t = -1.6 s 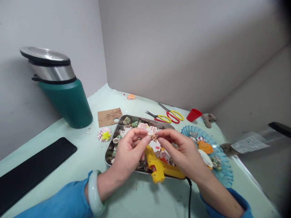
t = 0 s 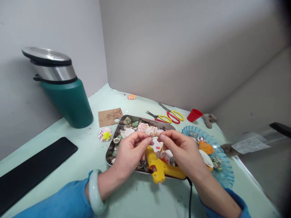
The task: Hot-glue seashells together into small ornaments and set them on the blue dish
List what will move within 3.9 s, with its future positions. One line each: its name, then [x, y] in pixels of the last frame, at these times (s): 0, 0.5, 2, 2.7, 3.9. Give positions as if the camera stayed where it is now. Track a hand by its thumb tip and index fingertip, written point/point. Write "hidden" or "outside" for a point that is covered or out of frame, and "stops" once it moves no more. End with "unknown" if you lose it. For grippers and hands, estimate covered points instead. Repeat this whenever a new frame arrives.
left hand: [153, 138]/[150, 142] [154, 143]/[152, 136] [156, 142]/[156, 139] [156, 143]/[155, 139] [155, 142]/[151, 135]
right hand: [161, 135]/[159, 141] [159, 137]/[158, 144] [160, 143]/[154, 139] [160, 142]/[155, 138] [161, 139]/[160, 142]

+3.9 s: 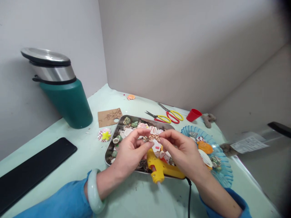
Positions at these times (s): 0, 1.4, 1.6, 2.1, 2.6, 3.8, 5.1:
left hand: [154, 142]/[150, 135] [152, 138]/[150, 146] [151, 136]/[149, 143] [150, 135]/[148, 143] [150, 136]/[149, 145] [150, 137]/[150, 145] [153, 138]/[151, 142]

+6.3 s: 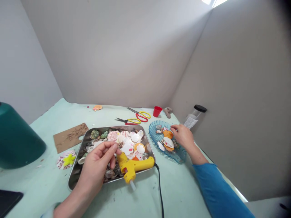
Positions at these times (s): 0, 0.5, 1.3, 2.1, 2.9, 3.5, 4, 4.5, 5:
yellow hot glue gun: [131, 167] [131, 167] [142, 133] [146, 140] [151, 138] [145, 147] stops
small white seashell: hidden hidden hidden hidden [114, 141] [116, 143] [115, 145] [114, 147] [113, 148]
left hand: [119, 144]/[118, 148] [102, 138]/[105, 147] [108, 140]/[109, 145] [110, 157]/[115, 152] [114, 143]/[112, 141] [113, 146]/[114, 141] [110, 147]/[115, 142] [109, 154]/[112, 155] [110, 152]/[114, 151]
right hand: [171, 128]/[170, 128] [150, 137]/[150, 141] [146, 141]/[142, 140] [139, 152]/[135, 149] [142, 150]/[137, 146] [138, 160]/[134, 156] stops

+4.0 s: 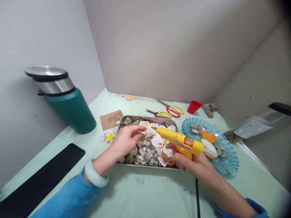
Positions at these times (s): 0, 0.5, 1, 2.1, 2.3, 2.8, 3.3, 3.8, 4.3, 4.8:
yellow hot glue gun: [181, 142] [180, 143] [180, 143] [181, 146] [180, 147] [181, 146] [180, 148] [180, 149] [180, 149] hidden
left hand: [143, 135]/[147, 131] [140, 141]/[142, 142] [142, 139]/[145, 139] [148, 132]/[146, 133] [148, 132]/[147, 133] [148, 133]/[145, 133] [148, 132]/[145, 135] stops
right hand: [173, 153]/[166, 148] [171, 153]/[164, 147] [172, 155]/[164, 149] [171, 157]/[165, 153] [170, 158]/[166, 158] [170, 156]/[165, 152] [169, 158]/[165, 155] stops

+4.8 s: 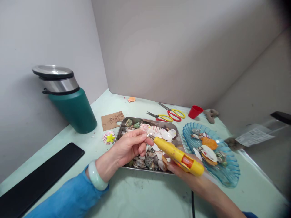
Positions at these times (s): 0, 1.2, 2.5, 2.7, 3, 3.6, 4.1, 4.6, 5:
yellow hot glue gun: hidden [175, 163] [174, 166] [175, 166] [176, 162] [176, 163] [174, 168] [175, 167] [173, 169]

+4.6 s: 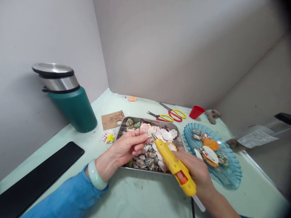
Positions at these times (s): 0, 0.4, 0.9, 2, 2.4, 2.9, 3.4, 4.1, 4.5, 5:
yellow hot glue gun: [176, 168] [174, 170] [175, 169] [175, 170] [177, 165] [176, 166] [174, 169] [152, 164] stops
small speckled seashell: hidden hidden hidden hidden hidden hidden hidden hidden [153, 131] [162, 124]
right hand: [172, 165]/[168, 158] [171, 168]/[167, 158] [172, 167]/[167, 158] [171, 167]/[167, 158] [172, 165]/[171, 154] [172, 165]/[170, 154] [170, 167]/[168, 156] [159, 176]/[155, 158] [156, 138]/[150, 138] [165, 128]/[164, 127]

